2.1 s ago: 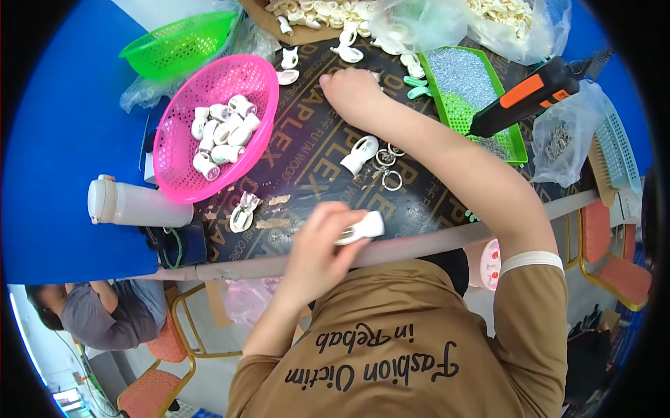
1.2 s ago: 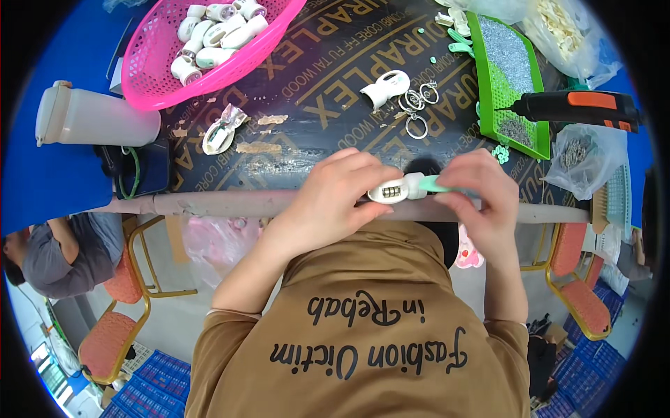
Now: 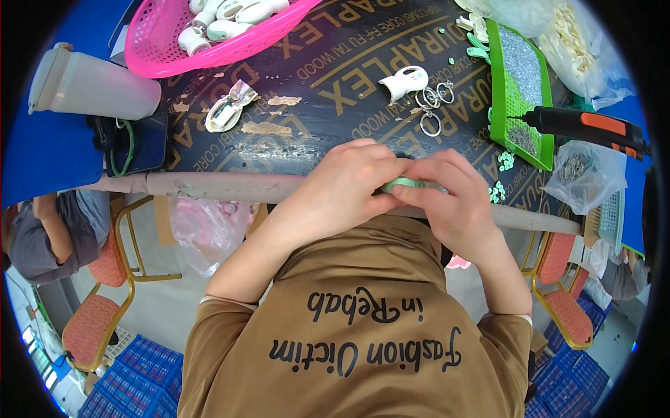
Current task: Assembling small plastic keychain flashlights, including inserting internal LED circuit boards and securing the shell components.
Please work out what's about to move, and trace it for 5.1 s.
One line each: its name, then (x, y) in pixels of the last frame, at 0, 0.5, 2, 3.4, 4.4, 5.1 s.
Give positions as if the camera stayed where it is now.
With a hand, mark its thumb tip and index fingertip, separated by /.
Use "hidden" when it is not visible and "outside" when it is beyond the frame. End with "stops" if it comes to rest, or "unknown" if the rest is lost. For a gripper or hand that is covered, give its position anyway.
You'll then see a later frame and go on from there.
white keychain flashlight: (403, 183) (411, 182) (413, 181) (413, 184) (428, 187) (428, 187)
black and orange electric screwdriver: (586, 126) (586, 126) (596, 96) (612, 135) (621, 151) (619, 154)
left hand: (392, 197)/(408, 170) (395, 202)/(402, 172) (382, 201)/(400, 187) (384, 201)/(397, 187) (485, 120)/(487, 119) (497, 113)/(500, 114)
right hand: (414, 200)/(406, 186) (409, 190)/(413, 162) (621, 113)/(596, 84) (615, 116)/(601, 115) (624, 132)/(609, 127) (625, 136)/(610, 129)

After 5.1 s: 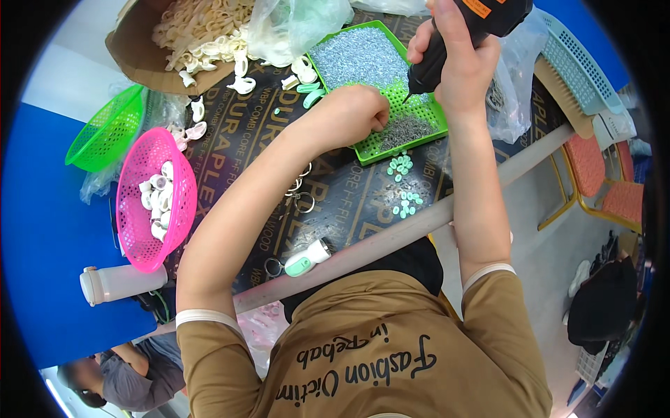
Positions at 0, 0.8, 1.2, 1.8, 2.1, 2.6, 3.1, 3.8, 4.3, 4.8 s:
white keychain flashlight: (308, 258) (308, 258) (308, 258) (308, 258) (312, 254) (319, 247) stops
mint green battery cover: (299, 266) (299, 266) (299, 266) (299, 266) (305, 262) (313, 256) stops
black and orange electric screwdriver: (467, 26) (438, 304) (381, 364) (383, 358) (394, 301) (305, 292) (295, 303) (274, 299) (269, 298) (267, 294)
left hand: (373, 123)/(377, 121) (227, 253)/(230, 244) (221, 267)/(224, 256) (235, 278)/(217, 263) (261, 265)/(223, 235) (319, 275)/(308, 262) (317, 273)/(310, 264) stops
right hand: outside/(432, 17) (569, 414)/(607, 312) outside outside outside/(473, 412) outside/(258, 272) outside/(241, 286) outside/(235, 265) (360, 398)/(252, 273) (363, 386)/(256, 273)

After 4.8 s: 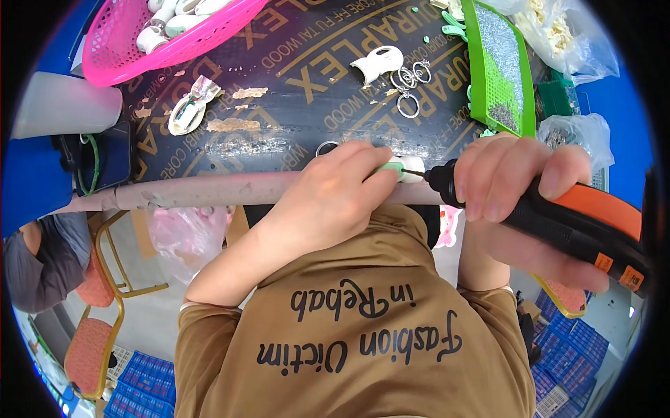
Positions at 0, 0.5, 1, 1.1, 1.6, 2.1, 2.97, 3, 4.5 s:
white keychain flashlight: (404, 169) (403, 167) (392, 169) (392, 169) (398, 157) (424, 151) (432, 163) (431, 162) (400, 147)
mint green battery cover: (392, 169) (391, 168) (382, 168) (381, 167) (384, 157) (402, 148) (413, 154) (413, 153) (394, 130)
black and orange electric screwdriver: (555, 214) (557, 215) (605, 160) (614, 152) (591, 92) (593, 103) stops
left hand: (376, 186)/(390, 176) (377, 184)/(387, 176) (381, 189)/(382, 173) (378, 188)/(380, 174) (382, 178)/(382, 167) (411, 180)/(404, 128) (412, 174)/(431, 140) (410, 172)/(430, 139) (379, 107)/(426, 115)
right hand: (575, 315)/(556, 185) (577, 320)/(579, 178) (621, 217)/(609, 133) (622, 197)/(606, 120) (559, 75)/(552, 60) (499, 142)/(500, 137) (490, 161)/(449, 155) (492, 161)/(451, 157) (451, 203)/(454, 200)

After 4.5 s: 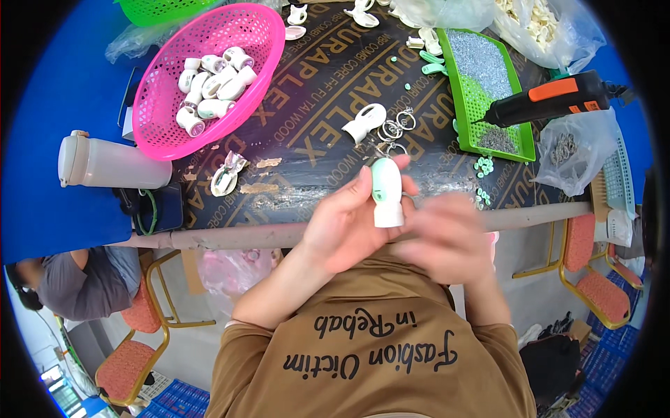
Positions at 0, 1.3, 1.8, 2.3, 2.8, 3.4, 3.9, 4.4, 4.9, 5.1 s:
white keychain flashlight: (387, 193) (381, 199) (382, 200) (383, 198) (385, 193) (385, 195) (387, 197) (390, 200) (410, 197) (402, 201)
mint green battery cover: (380, 180) hidden hidden hidden hidden hidden hidden hidden (401, 187) (393, 188)
black and orange electric screwdriver: (548, 101) (542, 54) (538, 56) (552, 57) (524, 81) (507, 72) (493, 77) (506, 90) (554, 100) (561, 73)
left hand: (361, 165)/(407, 162) (415, 203)/(416, 181) (416, 207)/(416, 183) (416, 205)/(415, 180) (414, 200)/(415, 179) (415, 201)/(415, 179) (414, 207)/(415, 184) (415, 207)/(413, 185) (430, 209)/(426, 188) (422, 202)/(423, 186)
right hand: (435, 235)/(432, 232) (523, 40)/(518, 45) (516, 40)/(511, 46) (538, 37)/(530, 41) (495, 28)/(482, 35) (466, 49)/(447, 51) (433, 81)/(430, 82) (435, 91)/(430, 92) (548, 97)/(510, 49) (547, 54)/(540, 49)

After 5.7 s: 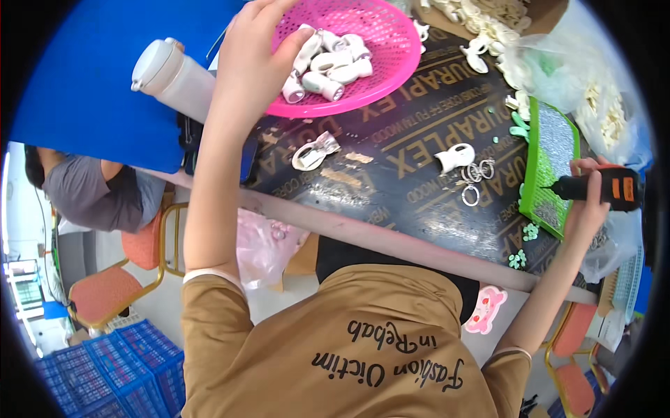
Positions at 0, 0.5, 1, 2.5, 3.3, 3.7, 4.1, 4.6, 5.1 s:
mint green battery cover: (386, 115) (316, 37) stops
white flashlight half with LED circuit: (315, 152) (314, 150) (439, 185) (444, 230) (458, 213) (457, 213) (457, 212) (456, 219) (456, 219)
left hand: (308, 31)/(301, 10) (318, 160)/(305, 122) (434, 205)/(453, 145) (437, 237)/(446, 207) (446, 231)/(452, 202) (451, 235)/(446, 206) (451, 236)/(445, 207) (450, 242)/(447, 218) (448, 242)/(446, 219)
right hand: (594, 172)/(599, 159) (592, 222)/(607, 211) (470, 229)/(484, 193) (527, 245)/(530, 239) (482, 225)/(485, 222) (466, 227)/(471, 224) (469, 235)/(472, 221) (464, 234)/(471, 229) (467, 232)/(470, 230)

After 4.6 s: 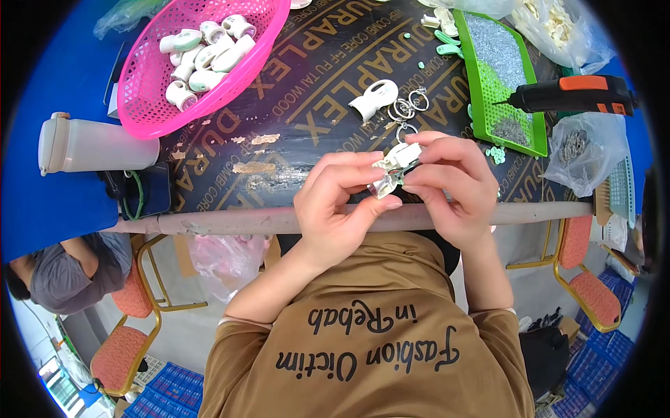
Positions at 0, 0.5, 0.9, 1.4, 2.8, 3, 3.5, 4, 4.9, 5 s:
white flashlight half with LED circuit: (395, 169) (395, 170) (395, 170) (398, 173) (395, 164) (390, 161) (386, 156) (381, 174) (403, 176) (409, 184)
white plastic shell half: hidden hidden hidden hidden outside (383, 23) (426, 177) (408, 167) (404, 168) (412, 176)
left hand: (394, 200)/(378, 174) (393, 199)/(379, 175) (397, 204)/(379, 176) (395, 203)/(380, 177) (383, 190)/(370, 163) (379, 185)/(365, 157) (368, 181)/(350, 141) (379, 199)/(354, 144) (393, 200)/(373, 150) (402, 209)/(379, 155)
right hand: (409, 185)/(412, 178) (413, 181)/(413, 180) (412, 183)/(412, 180) (411, 187)/(414, 182) (371, 1)/outside (409, 27)/(379, 10) (446, 180)/(440, 156) (451, 173)/(443, 151) (423, 198)/(412, 150) (424, 186)/(411, 152)

